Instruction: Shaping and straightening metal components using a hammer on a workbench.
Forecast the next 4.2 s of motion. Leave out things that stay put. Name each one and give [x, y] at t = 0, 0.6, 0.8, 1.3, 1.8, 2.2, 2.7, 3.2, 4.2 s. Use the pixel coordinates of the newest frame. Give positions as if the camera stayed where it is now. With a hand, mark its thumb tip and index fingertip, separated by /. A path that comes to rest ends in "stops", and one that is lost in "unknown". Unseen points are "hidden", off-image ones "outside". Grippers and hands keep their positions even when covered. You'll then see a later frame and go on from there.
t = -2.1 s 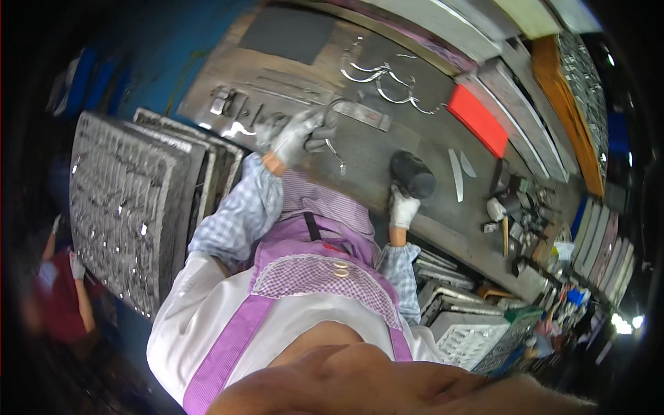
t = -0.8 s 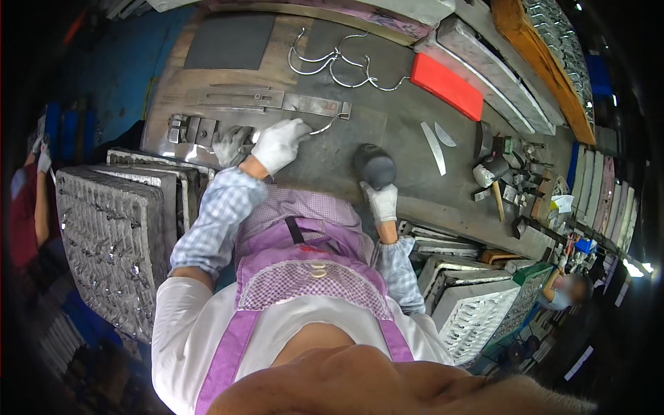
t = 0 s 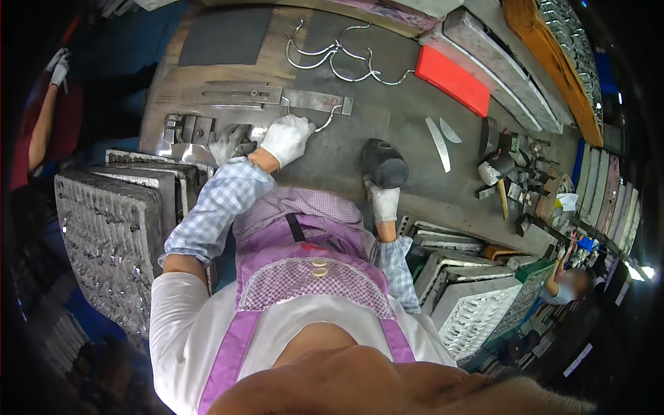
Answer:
black rubber mallet: [384, 165] [375, 165] [374, 164] [384, 152] [386, 162] [375, 166] [371, 164] [378, 152] [383, 170]
curved chrome handle: [315, 129] [314, 166] [311, 173] stops
curved chrome handle: [304, 66] [304, 66] [309, 66] [298, 117] [311, 118] [315, 129] [319, 173] stops
curved chrome handle: [309, 53] [309, 53] [309, 53] [309, 53] [309, 53] [309, 53] [312, 54] [306, 126] [316, 126]
left hand: [302, 134]/[309, 131] [305, 142]/[303, 136] [292, 66]/[292, 59] [289, 124]/[296, 125] [298, 128]/[306, 123] [298, 135]/[304, 131] [299, 70]/[301, 61] [295, 123]/[300, 117] [302, 129]/[308, 126]
right hand: [364, 179]/[368, 184] [366, 178]/[369, 182] [366, 177]/[368, 179] [367, 173]/[370, 170] [369, 180]/[374, 179] [360, 182]/[367, 178] [358, 180]/[365, 179] [367, 174]/[371, 176] [368, 187]/[375, 186]

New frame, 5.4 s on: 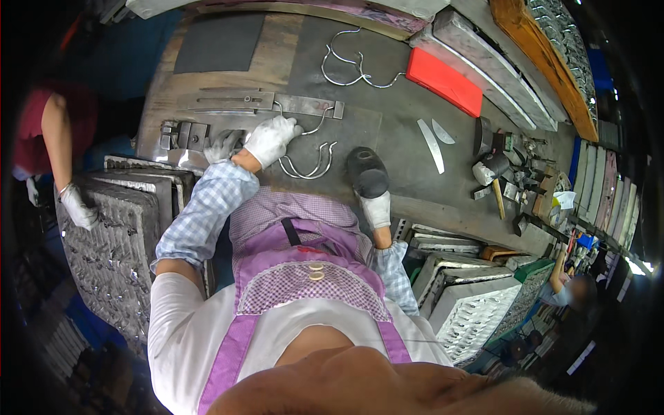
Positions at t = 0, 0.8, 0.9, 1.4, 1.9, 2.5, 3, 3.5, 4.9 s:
black rubber mallet: [367, 173] [409, 134] stops
curved chrome handle: [306, 133] [321, 154] [318, 153] [111, 230] [97, 220] hidden hidden hidden hidden
left hand: [285, 137]/[295, 132] [319, 167]/[317, 162] [319, 167]/[318, 163] [111, 227]/[105, 214] [101, 214]/[99, 214] [95, 226]/[95, 221] [69, 200]/[66, 203] [66, 180]/[67, 175] [306, 44]/[309, 41]
right hand: [357, 185]/[362, 182] [420, 164]/[432, 153] [409, 169]/[416, 156] [315, 155]/[310, 145] [303, 167]/[301, 155] [288, 169]/[288, 156] [282, 176]/[281, 167] [285, 170]/[287, 162] [383, 113]/[385, 101]

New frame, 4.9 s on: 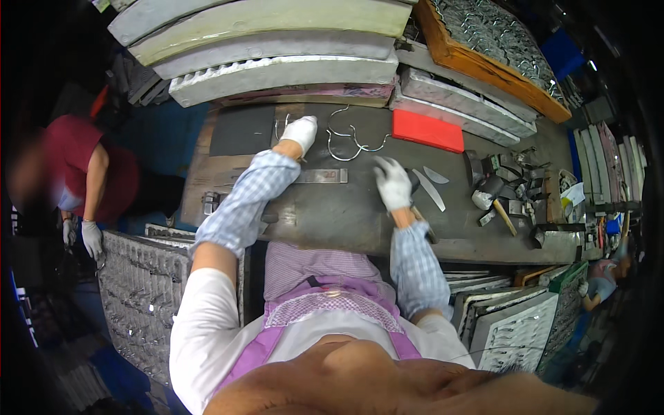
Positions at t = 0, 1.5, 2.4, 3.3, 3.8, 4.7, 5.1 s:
black rubber mallet: [411, 187] [410, 216] [346, 194] [388, 224] [368, 202] [385, 222] [382, 223]
curved chrome handle: hidden [311, 179] [302, 187] [314, 191] [310, 194] [315, 213] [315, 213]
left hand: [309, 126]/[311, 124] [316, 198]/[318, 192] [303, 199]/[313, 190] [307, 204]/[314, 201] [314, 203]/[318, 198] [301, 208]/[305, 203] [296, 159]/[294, 154]
right hand: [379, 171]/[379, 161] [400, 236]/[404, 234] [340, 225]/[342, 216] [379, 241]/[386, 240] [352, 225]/[357, 216] [374, 237]/[381, 233] [378, 238]/[380, 239]

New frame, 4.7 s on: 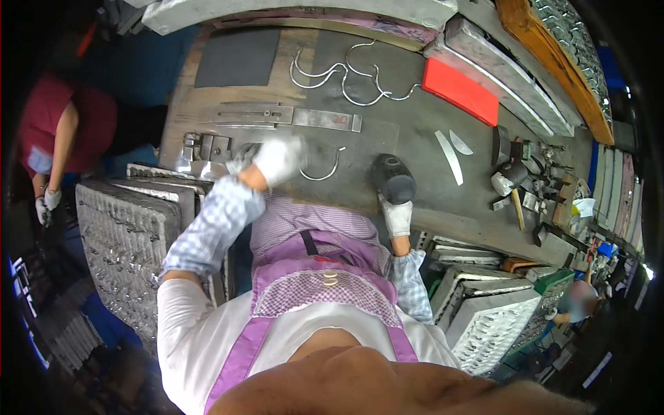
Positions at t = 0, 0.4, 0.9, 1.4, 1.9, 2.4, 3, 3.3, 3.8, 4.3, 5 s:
black rubber mallet: [393, 179] [389, 180] [391, 181] [375, 178] [388, 187] [372, 165] [385, 187] [383, 185] [386, 182] [388, 185] [397, 170]
curved chrome handle: [307, 87] [314, 81] [326, 141] [321, 145] [325, 147] [316, 140] [330, 174] [320, 176] [329, 176] [330, 143] [313, 138]
left hand: [299, 153]/[305, 147] [300, 94]/[298, 88] [312, 146]/[318, 140] [304, 151]/[309, 146] [305, 153]/[315, 148] [301, 152]/[309, 143] [319, 171]/[319, 162] [302, 70]/[303, 64] [319, 187]/[322, 176] [313, 147]/[323, 139] [304, 147]/[311, 140]
right hand: [378, 195]/[386, 190] [382, 196]/[384, 196] [384, 195]/[385, 193] [362, 194]/[363, 179] [376, 202]/[385, 200] [357, 186]/[360, 171] [379, 199]/[381, 195] [375, 200]/[378, 200] [376, 199]/[384, 192] [382, 199]/[386, 193] [378, 195]/[383, 185]

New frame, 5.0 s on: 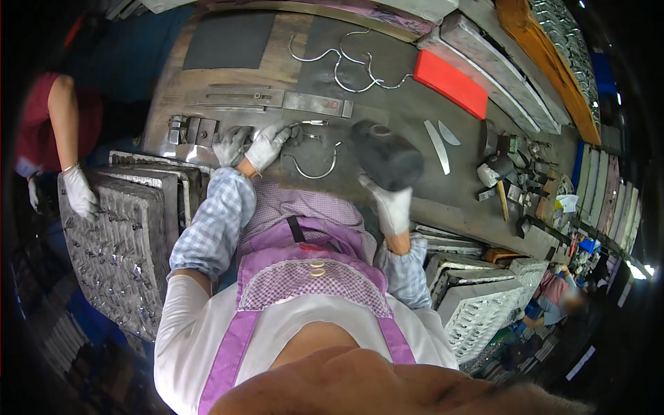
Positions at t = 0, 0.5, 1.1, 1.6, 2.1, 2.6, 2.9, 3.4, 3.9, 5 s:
black rubber mallet: [386, 157] [376, 172] [394, 160] [380, 173] [376, 175] [376, 172] [375, 172] [365, 174] [377, 174] [376, 175]
curved chrome handle: [302, 123] [314, 132] [308, 132] [315, 133] [315, 176] stops
curved chrome handle: [306, 60] [306, 60] [306, 60] [306, 60] [306, 60] [310, 108] [316, 126] [316, 133] [316, 136] [320, 167]
left hand: [292, 131]/[299, 125] [299, 134]/[308, 129] [292, 135]/[297, 131] [298, 139]/[307, 134] [292, 90]/[298, 82] [294, 114]/[302, 107] [308, 128]/[312, 124] [298, 137]/[307, 130] [305, 137]/[307, 136] [311, 165]/[310, 163]
right hand: [367, 181]/[371, 172] [374, 192]/[379, 187] [378, 172]/[383, 161] [371, 188]/[376, 187] [368, 188]/[369, 188] [368, 185]/[370, 185] [369, 184]/[375, 183] [359, 183]/[364, 174] [367, 187]/[379, 182] [365, 190]/[368, 185]

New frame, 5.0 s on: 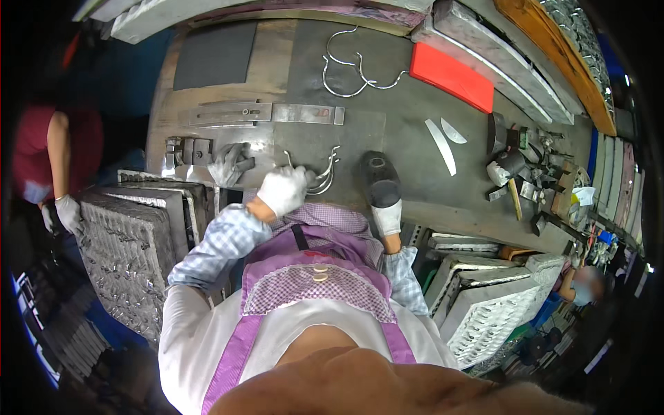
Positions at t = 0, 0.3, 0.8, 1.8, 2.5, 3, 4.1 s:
black rubber mallet: [380, 179] [378, 177] [380, 175] [363, 173] [380, 182] [406, 143] [407, 160]
curved chrome handle: [339, 94] [344, 95] [307, 143] [305, 146] [308, 141] [323, 171] [124, 284]
left hand: [308, 176]/[307, 173] [327, 92]/[337, 82] [291, 144]/[301, 136] [290, 144]/[296, 139] [292, 146]/[301, 140] [314, 177]/[317, 175] [121, 284]/[112, 271]
right hand: [369, 196]/[372, 189] [369, 193]/[372, 191] [375, 187]/[376, 184] [349, 198]/[356, 176] [367, 202]/[378, 192] [417, 175]/[429, 160] [295, 189]/[289, 181]

